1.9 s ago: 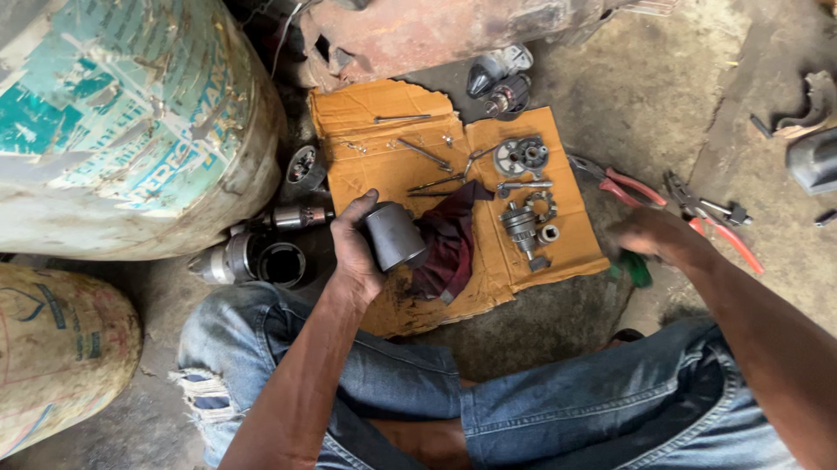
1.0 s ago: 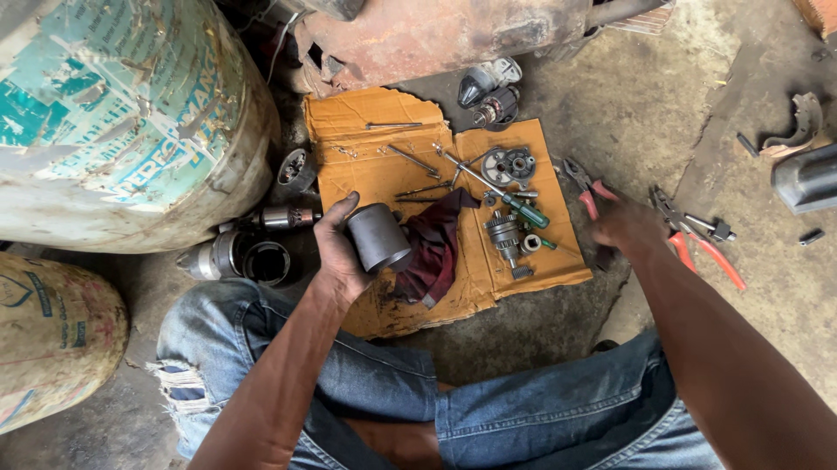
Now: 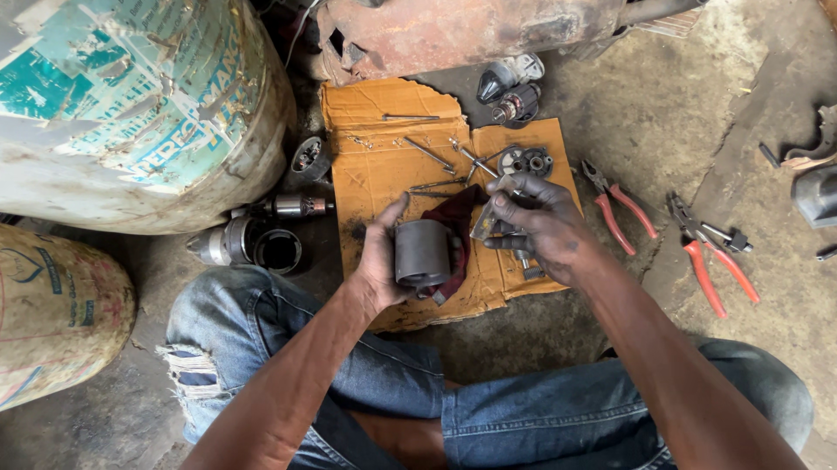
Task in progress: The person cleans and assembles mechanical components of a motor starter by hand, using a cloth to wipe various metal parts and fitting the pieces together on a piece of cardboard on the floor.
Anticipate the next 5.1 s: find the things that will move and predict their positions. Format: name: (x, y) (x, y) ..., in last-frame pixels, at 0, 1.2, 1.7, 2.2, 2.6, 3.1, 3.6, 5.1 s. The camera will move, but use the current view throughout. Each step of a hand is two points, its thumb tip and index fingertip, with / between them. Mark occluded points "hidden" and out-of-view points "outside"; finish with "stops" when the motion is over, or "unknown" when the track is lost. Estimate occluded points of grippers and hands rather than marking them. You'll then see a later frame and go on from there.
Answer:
pale folded sandpaper strip: (490, 215) (452, 235) (452, 230) (455, 226) (449, 236) (465, 210) (456, 225) (456, 221)
left hand: (401, 192)/(449, 226) (437, 216)/(455, 231) (421, 209)/(452, 223) stops
right hand: (494, 203)/(489, 194) (443, 244)/(448, 236) (447, 245)/(452, 237) (451, 243)/(457, 232) (443, 248)/(451, 233) (452, 237)/(454, 232) (452, 235)/(457, 232) (450, 229)/(458, 222)

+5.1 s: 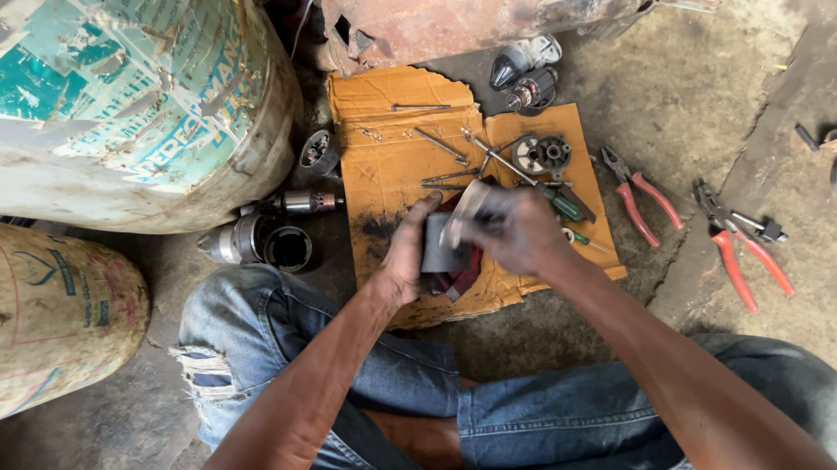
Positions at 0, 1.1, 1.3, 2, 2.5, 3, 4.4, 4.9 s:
grey cylindrical motor housing: (445, 244) (435, 225) (430, 225) (426, 225) (430, 228) (434, 231) (433, 235) (433, 226)
pale folded sandpaper strip: (464, 211) (479, 200) (482, 203) (475, 210) (483, 204) (477, 205) (465, 212) (515, 183)
left hand: (430, 195)/(463, 221) (423, 185)/(449, 194) (429, 200)/(429, 192) (419, 200)/(411, 197) (421, 207)/(421, 196) (432, 213)/(437, 201) (419, 195)/(455, 209) (403, 189)/(450, 202)
right hand: (458, 220)/(466, 212) (461, 217)/(465, 208) (458, 225)/(467, 218) (447, 231)/(450, 225) (455, 228)/(464, 230) (449, 217)/(458, 218) (442, 236)/(457, 226) (486, 202)/(489, 195)

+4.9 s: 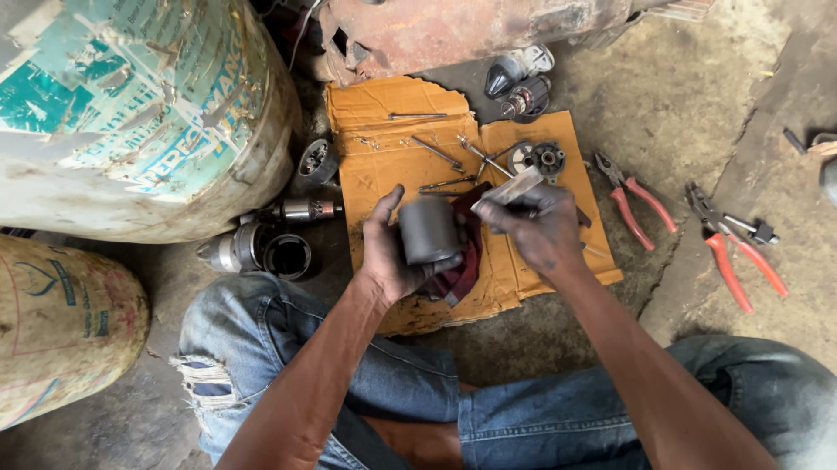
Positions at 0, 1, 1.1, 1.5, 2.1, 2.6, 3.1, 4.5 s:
grey cylindrical motor housing: (429, 231) (426, 236) (422, 225) (400, 213) (409, 239) (406, 235) (421, 254) (392, 219)
maroon cloth: (462, 258) (462, 258) (462, 258) (447, 248) (423, 243) (429, 254) (461, 257) (469, 235)
pale folded sandpaper strip: (510, 189) (486, 195) (511, 186) (515, 217) (521, 273) stops
left hand: (400, 195)/(446, 207) (383, 185)/(446, 205) (398, 187)/(432, 197) (387, 182)/(399, 183) (406, 208)/(432, 211) (389, 190)/(425, 209) (395, 188)/(430, 215) (365, 191)/(404, 186)
right hand: (481, 207)/(485, 200) (472, 220)/(481, 221) (496, 217)/(511, 217) (443, 273)/(435, 226) (425, 222)/(446, 204) (437, 211)/(436, 211) (460, 202)/(430, 242) (451, 235)/(446, 218)

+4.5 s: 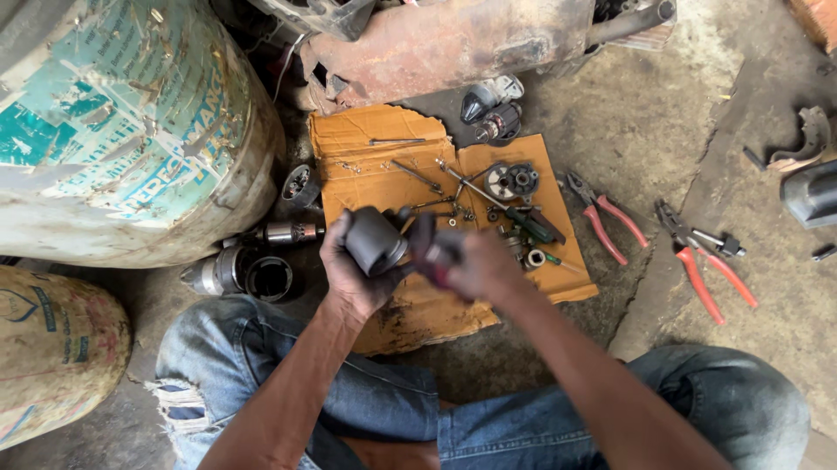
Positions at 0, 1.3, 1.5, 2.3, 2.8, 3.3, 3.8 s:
grey cylindrical motor housing: (374, 242) (378, 244) (371, 245) (397, 247) (407, 248) (382, 236) (395, 237)
maroon cloth: (435, 256) (477, 241) (396, 255) (421, 274) (401, 275) (422, 233) (430, 315)
left hand: (347, 215)/(385, 210) (344, 218)/(371, 214) (353, 221)/(385, 217) (381, 224)/(378, 216) (380, 224)/(391, 228) (365, 204)/(380, 207) (384, 217)/(384, 204)
right hand: (431, 255)/(427, 239) (467, 246)/(476, 224) (418, 281)/(414, 251) (423, 273)/(412, 270) (397, 276)/(392, 253) (447, 242)/(443, 210) (421, 297)/(408, 298)

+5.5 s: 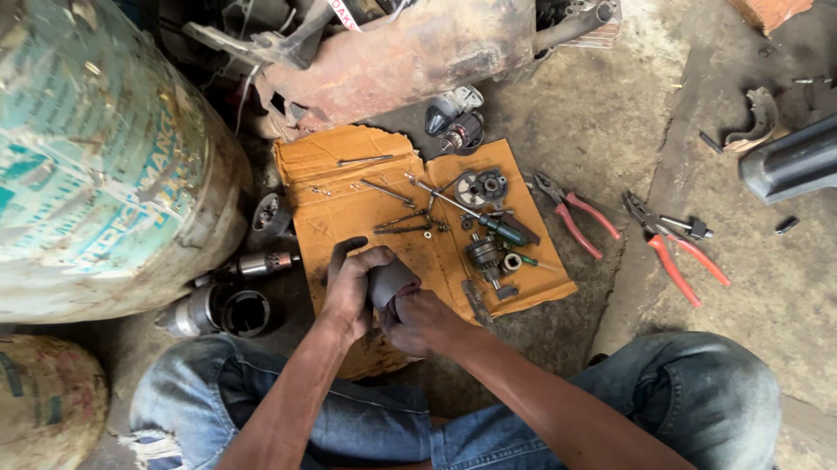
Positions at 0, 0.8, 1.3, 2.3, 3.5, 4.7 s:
grey cylindrical motor housing: (391, 281) (388, 251) (397, 289) (347, 192) (361, 189) (361, 189)
maroon cloth: (399, 304) (407, 273) (415, 289) (465, 234) (476, 285) (419, 268)
round metal end cover: (481, 188) (481, 188) (481, 188) (481, 188) (506, 181) (404, 262)
left hand: (382, 256)/(375, 241) (378, 227)/(391, 223) (398, 247)/(404, 249) (368, 202)/(343, 154) (497, 205)/(494, 173) (395, 240)/(431, 235)
right hand: (388, 322)/(392, 314) (411, 298)/(409, 290) (434, 302)/(439, 305) (480, 234)/(480, 225) (461, 295)/(481, 295) (416, 257)/(422, 243)

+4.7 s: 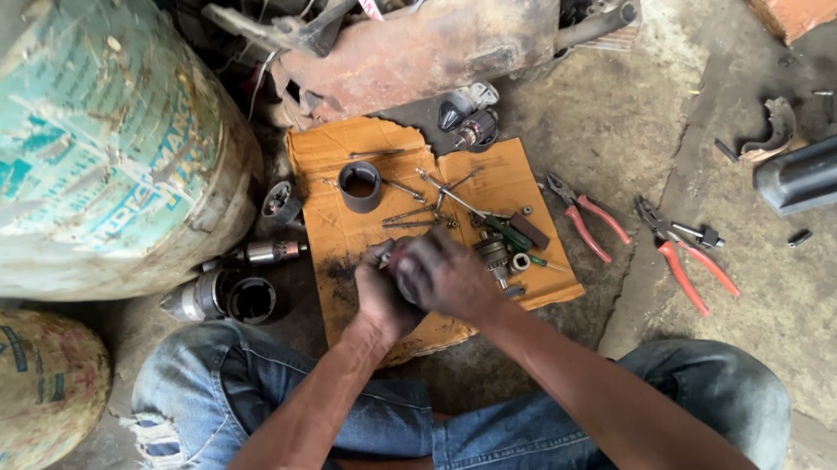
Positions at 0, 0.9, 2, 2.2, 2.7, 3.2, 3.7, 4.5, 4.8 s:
maroon cloth: (411, 272) (421, 267) (417, 291) (434, 307) (411, 289) (423, 271) (387, 267) (388, 284) (434, 227)
round metal end cover: (395, 265) (403, 268) (385, 256) (381, 256) (385, 250) (392, 261) (371, 266) (378, 252) (392, 263)
left hand: (388, 242)/(425, 237) (393, 252)/(423, 254) (376, 252)/(402, 218) (364, 251)/(396, 209) (378, 257)/(396, 207) (363, 229)/(402, 232) (360, 236)/(393, 228) (360, 233)/(398, 229) (367, 227)/(403, 226)
right hand: (408, 260)/(415, 246) (425, 238)/(434, 234) (412, 267)/(414, 272) (427, 256)/(417, 273) (406, 245)/(407, 260) (422, 283)/(410, 279) (380, 273)/(384, 252) (378, 290)/(386, 277) (417, 251)/(416, 229)

